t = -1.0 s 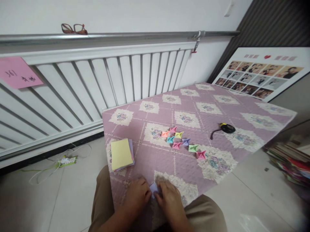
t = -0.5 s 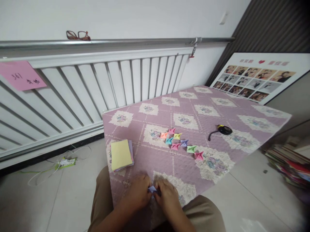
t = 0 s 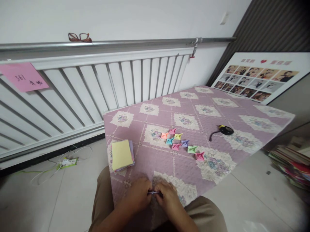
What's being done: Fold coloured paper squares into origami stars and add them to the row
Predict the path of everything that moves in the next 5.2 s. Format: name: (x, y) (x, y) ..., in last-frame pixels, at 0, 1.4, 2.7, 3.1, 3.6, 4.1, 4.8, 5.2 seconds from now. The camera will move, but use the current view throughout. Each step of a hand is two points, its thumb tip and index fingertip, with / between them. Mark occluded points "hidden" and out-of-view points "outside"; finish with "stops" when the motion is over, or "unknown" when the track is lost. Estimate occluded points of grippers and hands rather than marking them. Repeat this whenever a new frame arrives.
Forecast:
right hand: (159, 193)/(155, 193) (157, 188)/(157, 193) (155, 194)/(154, 189) (157, 196)/(155, 196) (155, 197)/(154, 195) (157, 194)/(155, 195) (163, 191)/(162, 194) (162, 191)/(161, 194)

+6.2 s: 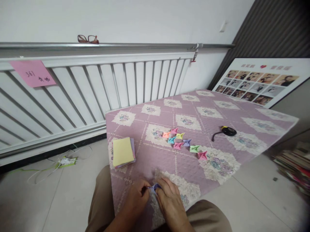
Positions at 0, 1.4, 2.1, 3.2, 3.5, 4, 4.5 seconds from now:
lavender paper origami star: (155, 187) (154, 185) (186, 156) stops
left hand: (147, 189)/(151, 190) (145, 185)/(148, 189) (178, 158)/(180, 159) (180, 157)/(181, 156) stops
right hand: (159, 192)/(154, 192) (178, 178)/(174, 177) (192, 173)/(187, 172) stops

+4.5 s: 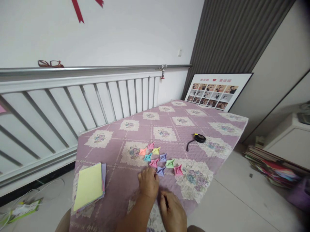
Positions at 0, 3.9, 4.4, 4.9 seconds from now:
yellow paper sheet: (90, 185) (85, 187) (124, 228) (127, 224)
left hand: (154, 175)/(155, 174) (84, 209)/(91, 207) outside outside
right hand: (163, 195)/(160, 195) (159, 193)/(160, 190) outside/(138, 216) outside

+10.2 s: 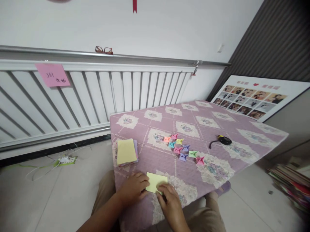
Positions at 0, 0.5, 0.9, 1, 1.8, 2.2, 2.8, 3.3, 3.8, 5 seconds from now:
left hand: (147, 192)/(150, 188) (147, 192)/(149, 187) (148, 188)/(148, 188) (148, 189)/(148, 189) (146, 188)/(147, 191) (147, 186)/(147, 190) (152, 195)/(154, 195) (148, 192)/(151, 192) (150, 192)/(148, 193) (154, 202)/(154, 201)
right hand: (159, 192)/(157, 191) (159, 189)/(157, 190) (156, 191)/(153, 187) (155, 190)/(152, 188) (160, 194)/(159, 195) (160, 189)/(161, 195) (160, 189)/(161, 193) (156, 198)/(154, 192) (157, 194)/(157, 196) (160, 203)/(157, 195)

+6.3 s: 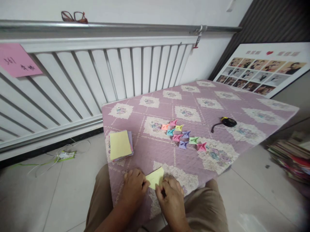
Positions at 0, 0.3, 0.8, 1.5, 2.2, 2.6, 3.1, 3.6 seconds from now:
left hand: (145, 181)/(145, 184) (142, 179)/(145, 180) (155, 194)/(160, 189) (157, 190)/(157, 186) (150, 177)/(153, 173) (150, 178)/(154, 173) (150, 178)/(152, 174) (150, 177)/(151, 176)
right hand: (159, 184)/(161, 191) (160, 185)/(162, 191) (163, 178)/(156, 169) (162, 177)/(155, 173) (160, 177)/(157, 173) (159, 177)/(157, 174) stops

